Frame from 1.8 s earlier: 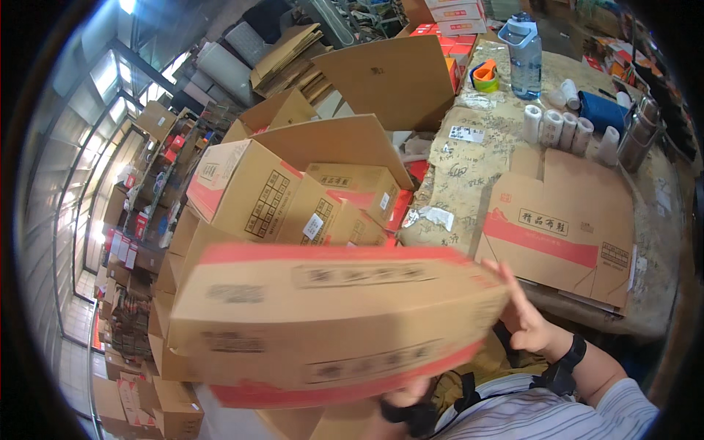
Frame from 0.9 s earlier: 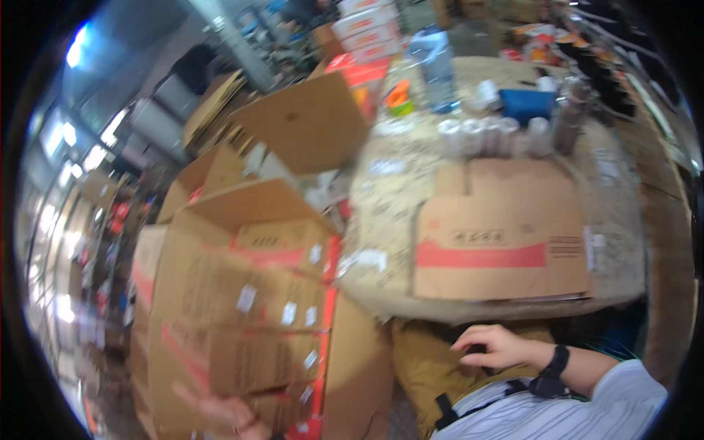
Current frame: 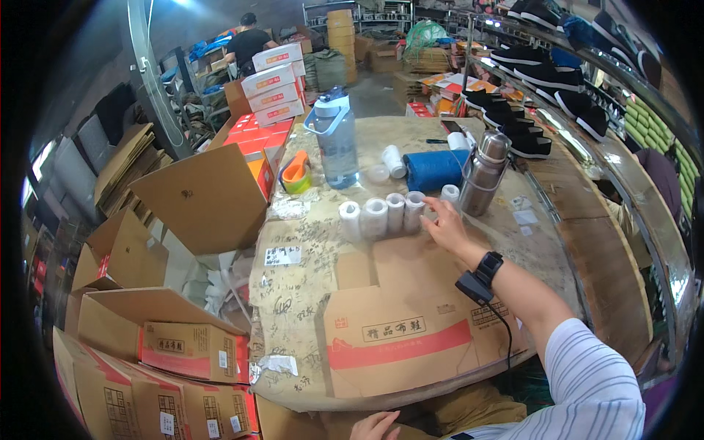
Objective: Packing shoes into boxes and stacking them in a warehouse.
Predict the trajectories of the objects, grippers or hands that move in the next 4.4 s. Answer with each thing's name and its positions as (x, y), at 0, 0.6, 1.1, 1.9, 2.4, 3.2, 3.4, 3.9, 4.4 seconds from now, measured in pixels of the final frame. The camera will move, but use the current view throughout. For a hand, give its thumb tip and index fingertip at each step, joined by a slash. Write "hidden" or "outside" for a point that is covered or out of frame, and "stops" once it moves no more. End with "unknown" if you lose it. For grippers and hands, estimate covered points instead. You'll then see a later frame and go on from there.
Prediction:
white label roll: (414, 211) (427, 233) (383, 306) outside outside (382, 433) outside outside outside
left hand: (398, 428)/(397, 414) (408, 427)/(407, 413) (403, 429)/(360, 409) outside/(355, 436) outside outside outside outside outside
right hand: (423, 220)/(424, 204) (441, 232)/(440, 229) (399, 291)/(398, 291) outside/(394, 434) outside/(393, 438) (405, 416)/(402, 412) (393, 438)/(388, 433) outside outside

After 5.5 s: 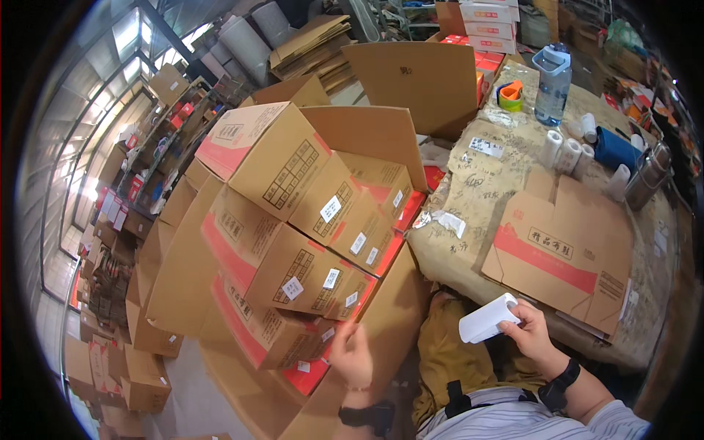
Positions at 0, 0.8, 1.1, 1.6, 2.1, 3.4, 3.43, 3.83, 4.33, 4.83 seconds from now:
white label roll: (488, 318) (528, 286) (595, 198) (600, 170) stops
white label roll: (618, 181) (618, 181) (618, 181) (618, 181) (618, 181) (618, 181) (618, 181) (618, 181) (621, 184) (553, 284)
left hand: (358, 327)/(347, 321) (348, 356)/(335, 347) (412, 330)/(416, 326) (430, 276)/(456, 258) (452, 278)/(498, 255) (462, 284)/(508, 262) (460, 284)/(506, 262) (456, 292)/(463, 306) (441, 298)/(457, 294) (530, 304)/(511, 264)
right hand: (500, 324)/(504, 321) (540, 293)/(544, 286) (598, 207)/(602, 206) (603, 175)/(614, 155) (535, 276)/(533, 271) (522, 287)/(513, 287) (523, 287)/(513, 287) (567, 239)/(563, 241) (619, 189)/(622, 182) (558, 291)/(559, 280)

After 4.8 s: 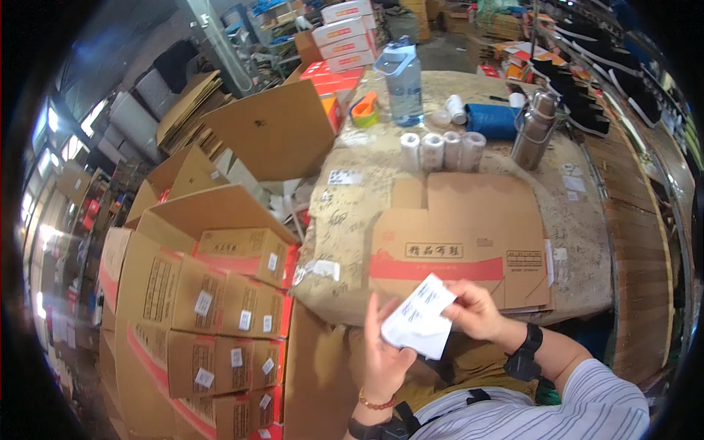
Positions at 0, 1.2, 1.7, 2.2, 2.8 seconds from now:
white label roll: (419, 315) (356, 365) (366, 359) (376, 335) (448, 283)
small white sticker: hidden (318, 398) (233, 419) (233, 419) hidden
left hand: (404, 339)/(376, 302) (317, 400)/(307, 413) (271, 409)/(259, 405) (388, 348)/(371, 326) (444, 322)/(412, 287)
right hand: (445, 307)/(442, 296) (390, 346)/(393, 342) (398, 337)/(400, 336) (407, 329)/(401, 316) (454, 288)/(450, 272)

